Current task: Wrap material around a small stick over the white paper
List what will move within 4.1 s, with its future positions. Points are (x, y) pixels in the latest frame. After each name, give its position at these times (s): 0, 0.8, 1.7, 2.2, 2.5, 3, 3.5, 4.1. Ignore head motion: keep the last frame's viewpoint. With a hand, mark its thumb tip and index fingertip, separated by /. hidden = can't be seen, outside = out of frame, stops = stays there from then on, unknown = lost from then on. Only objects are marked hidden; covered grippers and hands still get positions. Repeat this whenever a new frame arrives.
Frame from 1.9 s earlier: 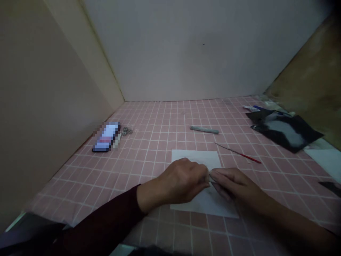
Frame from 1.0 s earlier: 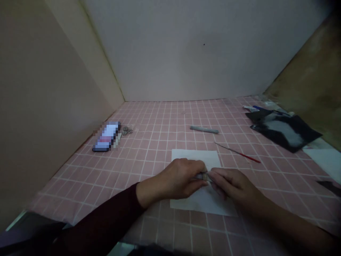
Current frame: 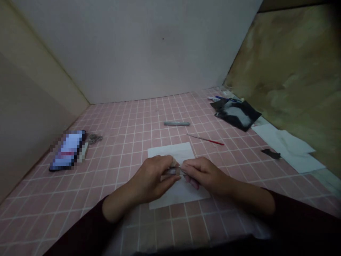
small metal ring: (177, 171) (177, 170) (169, 174) (177, 174) (175, 174) (175, 174) (176, 171) (173, 174)
right hand: (182, 167)/(190, 182) (180, 166)/(189, 181) (189, 177)/(195, 184) (184, 171)/(191, 184) (188, 175)/(193, 183) (185, 174)/(191, 184) (182, 165)/(189, 183) (187, 173)/(192, 184)

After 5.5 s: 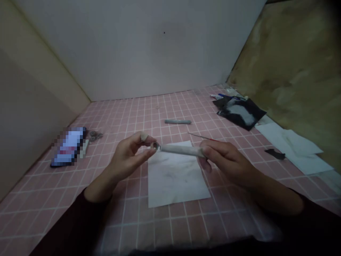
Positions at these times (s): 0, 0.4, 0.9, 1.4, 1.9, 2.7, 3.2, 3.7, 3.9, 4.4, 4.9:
gray sandpaper-wrapped stick: (183, 150) (167, 193) (164, 208) (163, 217) (164, 214) (162, 219) (160, 217) (161, 210) (163, 198) (170, 171) (180, 149)
small metal ring: (155, 146) (168, 159) (174, 166) (179, 173) (177, 174) (178, 173) (180, 172) (177, 167) (169, 159) (169, 158) (174, 157)
left hand: (154, 151)/(154, 145) (165, 163)/(170, 154) (174, 172)/(176, 162) (178, 179)/(183, 171) (178, 181)/(183, 175) (181, 179)/(183, 177) (178, 177)/(185, 169) (176, 172)/(182, 166) (171, 165)/(172, 155) (173, 161)/(170, 156) (170, 161)/(171, 160)
right hand: (202, 150)/(206, 169) (190, 191)/(189, 192) (182, 206)/(183, 203) (179, 213)/(177, 215) (180, 211)/(176, 210) (180, 215)/(178, 216) (180, 215)/(183, 216) (181, 207)/(169, 204) (184, 197)/(174, 194) (192, 171)/(192, 186) (197, 150)/(201, 170)

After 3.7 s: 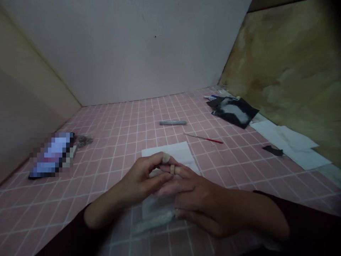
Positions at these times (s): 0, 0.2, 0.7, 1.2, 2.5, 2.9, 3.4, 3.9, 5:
gray sandpaper-wrapped stick: (156, 221) (157, 206) (165, 173) (175, 148) (175, 150) (176, 147) (177, 150) (178, 154) (177, 152)
small metal ring: (173, 169) (164, 161) (164, 160) (169, 158) (176, 157) (180, 156) (179, 162) (177, 168) (175, 167)
left hand: (172, 175)/(178, 168) (166, 167)/(167, 156) (169, 162)/(165, 157) (166, 163)/(166, 161) (181, 185)/(187, 173) (183, 193)/(194, 170) (187, 205)/(200, 182) (195, 219)/(202, 190) (195, 223)/(200, 194)
right hand: (179, 217)/(165, 213) (182, 203)/(171, 201) (189, 171)/(190, 190) (194, 149)/(200, 170) (194, 149)/(199, 168) (195, 149)/(200, 166) (196, 148)/(201, 169) (197, 150)/(202, 172) (197, 150)/(201, 168)

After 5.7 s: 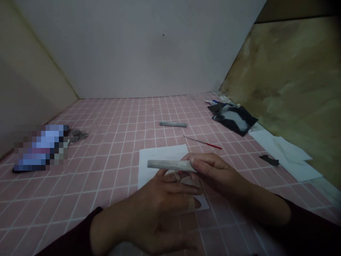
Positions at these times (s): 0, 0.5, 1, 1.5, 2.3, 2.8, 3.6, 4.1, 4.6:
gray sandpaper-wrapped stick: (172, 165) (169, 170) (176, 160) (175, 163) (172, 162) (176, 160) (173, 155) stops
small metal ring: (176, 177) (178, 178) (179, 179) (176, 177) (176, 173) (182, 172) (177, 168) (155, 155) (151, 151)
left hand: (199, 252)/(205, 213) (196, 248)/(199, 210) (196, 253)/(212, 218) outside/(204, 219) (192, 233)/(207, 198) (196, 242)/(204, 209) (177, 174)/(174, 168) (160, 157)/(162, 158) (156, 148)/(158, 145)
right hand: (193, 162)/(197, 181) (189, 164)/(194, 185) (195, 157)/(198, 178) (194, 160)/(196, 181) (191, 159)/(194, 179) (197, 159)/(198, 180) (190, 158)/(198, 178) (189, 157)/(191, 172) (191, 156)/(181, 161)

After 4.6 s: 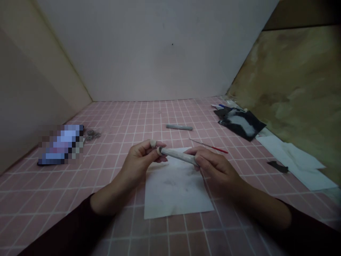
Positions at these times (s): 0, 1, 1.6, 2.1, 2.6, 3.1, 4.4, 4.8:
gray sandpaper-wrapped stick: (180, 156) (179, 164) (184, 175) (179, 177) (182, 179) (181, 182) (185, 180) (177, 184)
small metal ring: (160, 151) (169, 162) (182, 175) (177, 177) (178, 178) (175, 181) (181, 178) (175, 184)
left hand: (164, 149)/(166, 146) (171, 164)/(173, 159) (181, 179)/(182, 174) (180, 183)/(178, 178) (178, 185)/(177, 178) (180, 189)/(169, 189) (181, 182)/(177, 180) (179, 193)/(169, 197)
right hand: (197, 157)/(187, 162) (194, 168)/(191, 172) (185, 168)/(193, 186) (186, 180)/(189, 189) (183, 175)/(194, 191) (186, 184)/(191, 193) (184, 173)/(194, 190) (184, 188)/(187, 194)

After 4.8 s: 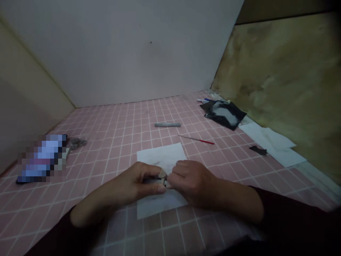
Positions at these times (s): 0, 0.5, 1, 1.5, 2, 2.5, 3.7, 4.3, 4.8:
gray sandpaper-wrapped stick: (166, 181) (171, 174) (168, 181) (167, 186) (168, 176) (171, 168) (172, 173) (172, 174) (168, 173)
small metal ring: (163, 181) (167, 173) (164, 180) (161, 185) (164, 176) (163, 169) (169, 171) (168, 174) (162, 173)
left hand: (167, 189)/(158, 194) (168, 180)/(165, 178) (168, 187)/(163, 184) (165, 191)/(162, 188) (167, 181)/(164, 178) (165, 173)/(161, 170) (170, 175)/(166, 175) (171, 178)/(169, 175) (163, 178)/(163, 173)
right hand: (171, 184)/(176, 189) (168, 167)/(178, 184) (172, 181)/(177, 190) (172, 186)/(180, 192) (172, 176)/(179, 187) (172, 165)/(181, 179) (170, 167)/(181, 181) (170, 168)/(179, 184) (175, 174)/(183, 184)

